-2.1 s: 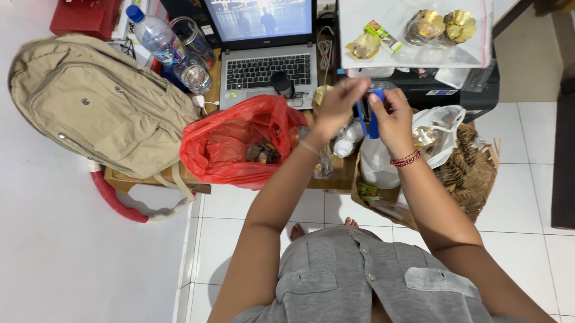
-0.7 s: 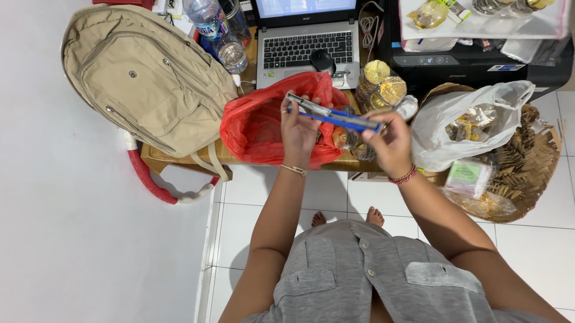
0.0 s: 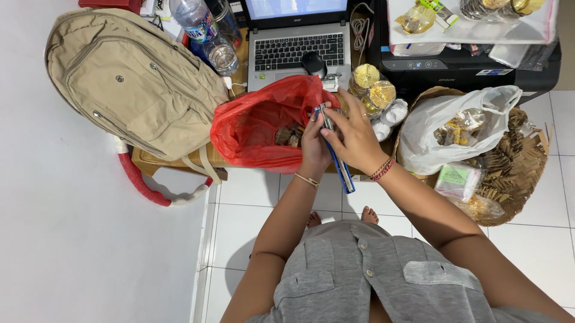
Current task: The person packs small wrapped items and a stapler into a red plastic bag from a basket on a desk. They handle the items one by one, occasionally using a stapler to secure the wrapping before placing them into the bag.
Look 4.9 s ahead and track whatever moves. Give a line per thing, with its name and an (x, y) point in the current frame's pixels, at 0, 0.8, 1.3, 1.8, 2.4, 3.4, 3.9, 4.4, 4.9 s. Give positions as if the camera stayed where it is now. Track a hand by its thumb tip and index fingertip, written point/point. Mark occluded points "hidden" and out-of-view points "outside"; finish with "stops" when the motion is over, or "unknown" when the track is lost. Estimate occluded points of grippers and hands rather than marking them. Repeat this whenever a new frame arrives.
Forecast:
blue stapler: (334, 149) (323, 140) (331, 145) (333, 147) (336, 160) (339, 159) (345, 156) (351, 155) (355, 152)
small strip of staples: hidden hidden hidden hidden hidden hidden (394, 108) (435, 78) hidden
left hand: (320, 114)/(327, 105) (301, 109)/(313, 105) (300, 110)/(315, 111) (307, 112)/(322, 114) (316, 118)/(324, 127) (329, 121)/(335, 129) (332, 122)/(343, 125) (340, 123)/(349, 125) (338, 120)/(349, 121)
right hand: (325, 127)/(327, 110) (317, 144)/(326, 116) (324, 129)/(325, 132) (324, 125)/(319, 122) (330, 134)/(326, 129) (336, 136)/(338, 133) (393, 111)/(394, 103) (439, 79)/(438, 76) (397, 63)/(389, 59)

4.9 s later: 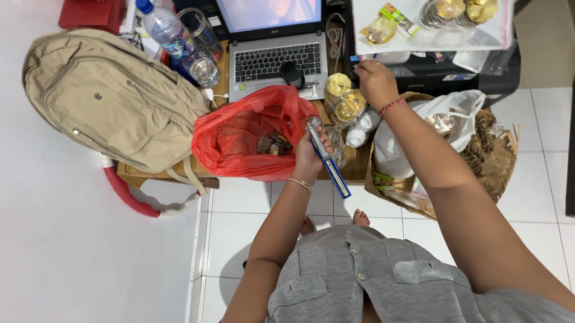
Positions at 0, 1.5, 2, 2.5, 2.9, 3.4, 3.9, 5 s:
blue stapler: (328, 159) (332, 142) (347, 138) (392, 127) (437, 112) (436, 80) (354, 111) (314, 133)
gold foil cup: (379, 30) (379, 30) (379, 30) (379, 30) (378, 36) (388, 71) (330, 119) (294, 146)
left hand: (310, 128)/(320, 129) (316, 123)/(321, 119) (333, 119)/(340, 115) (361, 74)/(351, 65) (381, 35)/(372, 20) (394, 73)/(387, 59) (344, 119)/(328, 108) (297, 146)/(291, 136)
right hand: (363, 71)/(355, 68) (329, 141)/(328, 121) (349, 127)/(341, 132) (401, 112)/(390, 112) (434, 100)/(439, 77) (410, 83)/(448, 47) (340, 121)/(346, 88) (303, 146)/(312, 119)

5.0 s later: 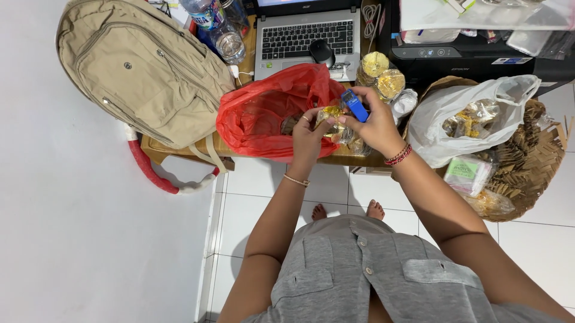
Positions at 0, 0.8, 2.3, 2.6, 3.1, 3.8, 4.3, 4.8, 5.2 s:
blue stapler: (354, 106) (384, 112) (384, 103) (381, 113) (373, 117) (341, 116) (340, 121) (366, 124) (391, 125)
gold foil cup: (331, 119) (358, 110) (365, 120) (359, 116) (357, 118) (298, 125) (268, 121) stops
left hand: (334, 119)/(327, 109) (369, 110)/(359, 98) (369, 117)/(366, 109) (361, 109)/(360, 103) (358, 116)/(364, 106) (289, 121)/(288, 116) (281, 121)/(280, 122) (331, 140)/(331, 136) (350, 145)/(351, 142)
right hand: (340, 120)/(352, 92) (373, 122)/(378, 101) (374, 115)/(379, 97) (371, 123)/(371, 94) (364, 126)/(368, 112) (329, 124)/(330, 112) (336, 112)/(335, 114) (354, 135)/(367, 119) (380, 132)/(392, 119)

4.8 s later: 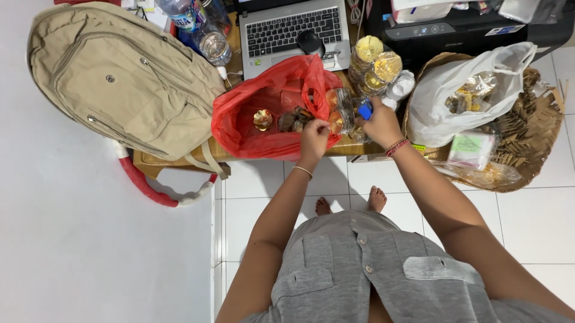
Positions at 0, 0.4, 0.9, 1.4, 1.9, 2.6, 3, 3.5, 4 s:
blue stapler: (364, 109) (389, 106) (463, 93) outside outside outside (538, 6) outside hidden
gold foil cup: hidden hidden hidden outside outside outside (496, 32) (466, 64) (446, 71)
left hand: (330, 129)/(330, 125) (350, 131)/(351, 129) (382, 99)/(382, 96) (441, 81)/(441, 78) (444, 67)/(444, 66) (461, 59)/(462, 57) (492, 28)/(473, 16) (467, 59)/(462, 46) (448, 69)/(441, 56)
right hand: (354, 121)/(364, 104) (380, 115)/(389, 100) (444, 96)/(458, 83) outside outside outside (503, 24)/(527, 1) (534, 8)/outside unknown

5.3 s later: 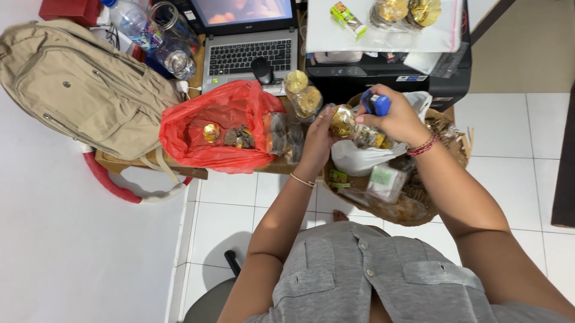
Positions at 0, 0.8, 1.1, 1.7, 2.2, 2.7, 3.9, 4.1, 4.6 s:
blue stapler: (376, 103) (330, 115) (332, 117) (333, 133) (331, 133) (336, 129) stops
gold foil cup: (341, 121) (307, 125) (309, 126) (316, 127) (316, 128) (318, 133) (323, 130) (325, 130) (327, 126)
left hand: (332, 110)/(341, 106) (308, 127)/(305, 113) (312, 129)/(307, 116) (318, 131)/(316, 115) (313, 134)/(316, 117) (316, 136)/(318, 121) (319, 128)/(321, 119) (322, 128)/(325, 119) (322, 127)/(327, 117)
right hand: (356, 121)/(360, 103) (315, 126)/(322, 112) (320, 124)/(325, 113) (320, 141)/(322, 124) (318, 139)/(327, 132) (322, 139)/(325, 110) (332, 142)/(336, 104) (330, 142)/(331, 118) (324, 140)/(332, 125)

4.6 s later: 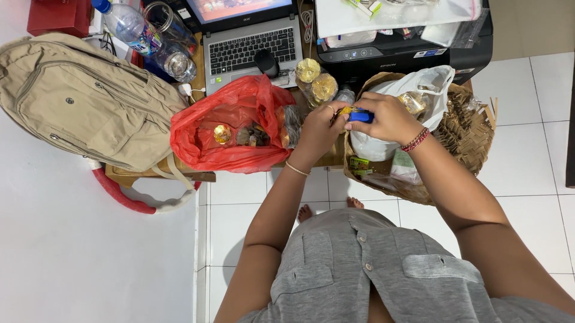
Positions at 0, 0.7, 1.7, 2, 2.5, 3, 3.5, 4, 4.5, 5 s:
blue stapler: (360, 115) (311, 120) (401, 79) outside outside (468, 14) (399, 109) (397, 119) (433, 105) (395, 103)
gold foil cup: (343, 113) (291, 133) (209, 143) stops
gold foil cup: hidden hidden outside outside outside (422, 29) (370, 99) (357, 112) (372, 115) (360, 112)
small clear-wrapped yellow packet: hidden hidden hidden hidden hidden hidden hidden hidden (399, 115) (367, 114)
left hand: (344, 114)/(348, 103) (279, 131)/(276, 124) (333, 99)/(328, 96) (365, 88)/(364, 88) (370, 82)/(370, 83) (387, 71)/(380, 60) (373, 94)/(371, 84) (361, 107)/(358, 97) (361, 100)/(368, 98) (360, 110)/(356, 98)
right hand: (347, 128)/(353, 111) (301, 133)/(301, 115) (380, 82)/(394, 70) outside outside (442, 24)/(463, 0) (402, 118)/(396, 101) (400, 132)/(396, 115) (409, 104)/(422, 88) (370, 112)/(385, 98)

